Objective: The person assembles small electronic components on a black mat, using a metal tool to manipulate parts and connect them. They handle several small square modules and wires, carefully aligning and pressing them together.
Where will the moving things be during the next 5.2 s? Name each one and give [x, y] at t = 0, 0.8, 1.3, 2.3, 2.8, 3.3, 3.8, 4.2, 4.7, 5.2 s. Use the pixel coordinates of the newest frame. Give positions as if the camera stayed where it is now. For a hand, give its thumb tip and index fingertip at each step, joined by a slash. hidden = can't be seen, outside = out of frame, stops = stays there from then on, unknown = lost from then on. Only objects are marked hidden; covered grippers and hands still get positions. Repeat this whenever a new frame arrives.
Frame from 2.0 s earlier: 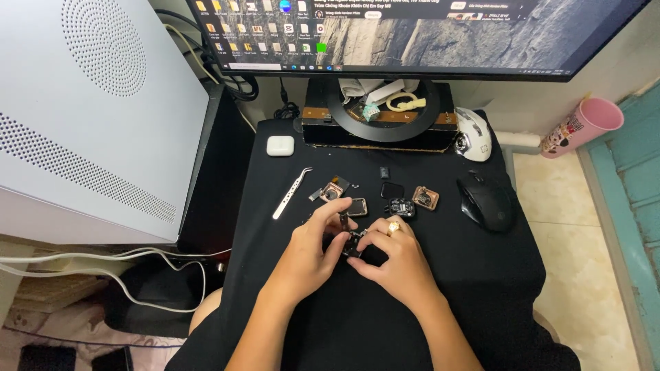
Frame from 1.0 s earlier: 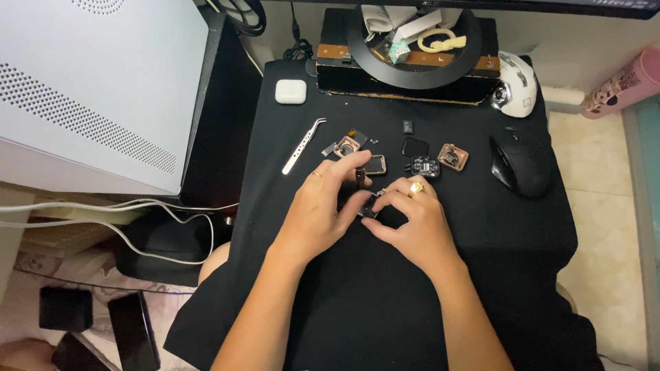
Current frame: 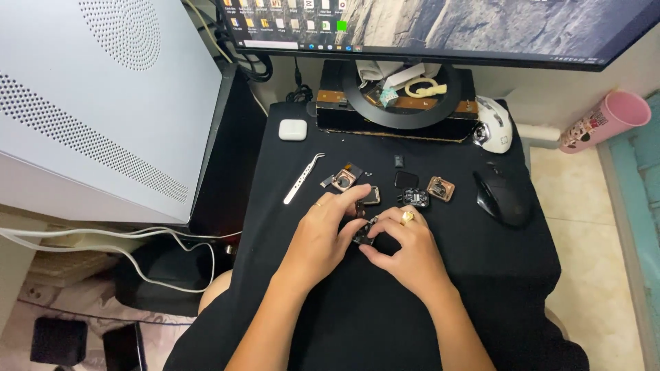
black precision screwdriver: [360, 209] [358, 208] [360, 210] [289, 182] [349, 203] [349, 205] [352, 204] [354, 206] [355, 207] [338, 202]
left hand: [361, 223]/[366, 188] [361, 222]/[364, 186] [361, 223]/[363, 185] [293, 190]/[263, 154] [353, 211]/[320, 167] [353, 212]/[324, 168] [357, 215]/[329, 171] [357, 216]/[334, 171] [361, 220]/[342, 176] [343, 209]/[318, 171]
right hand: [366, 245]/[372, 239] [366, 245]/[372, 240] [367, 245]/[372, 240] [367, 240]/[369, 230] [368, 233]/[372, 224] [371, 231]/[376, 229] [376, 228]/[378, 231] [376, 228]/[377, 229] [375, 229]/[376, 229] [361, 250]/[368, 218]

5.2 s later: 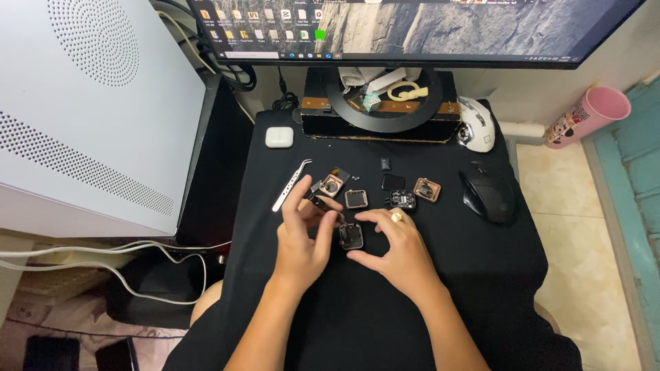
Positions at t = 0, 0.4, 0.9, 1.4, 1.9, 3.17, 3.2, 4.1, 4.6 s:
black precision screwdriver: [325, 206] [314, 204] [322, 207] [323, 208] [326, 207] [341, 216] stops
left hand: [330, 213]/[303, 176] [316, 204]/[291, 172] [329, 210]/[314, 177] [329, 209]/[315, 177] [334, 210]/[319, 177] [345, 218]/[348, 197] [344, 218]/[349, 197] [344, 217]/[353, 201] [346, 217]/[353, 200]
right hand: [351, 253]/[357, 221] [351, 248]/[354, 237] [350, 246]/[351, 231] [349, 246]/[349, 232] [352, 248]/[349, 224] [350, 249]/[349, 229] stops

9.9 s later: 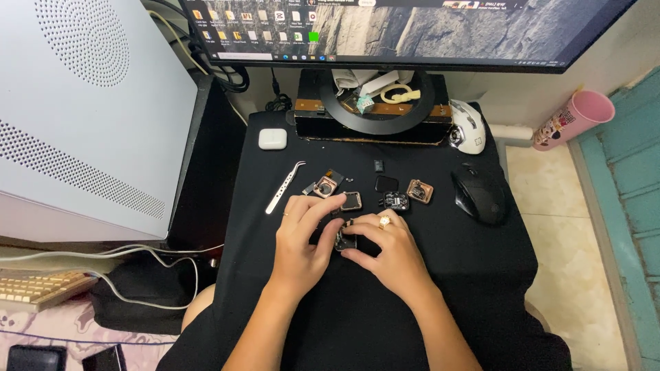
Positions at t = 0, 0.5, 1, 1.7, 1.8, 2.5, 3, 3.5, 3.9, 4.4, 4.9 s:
left hand: [338, 217]/[344, 195] [337, 222]/[341, 191] [337, 226]/[342, 191] [336, 226]/[343, 190] [337, 228]/[343, 189] [332, 221]/[326, 181] [334, 225]/[338, 185] [333, 220]/[327, 181] [335, 220]/[327, 181] [343, 225]/[342, 190] [339, 225]/[341, 191]

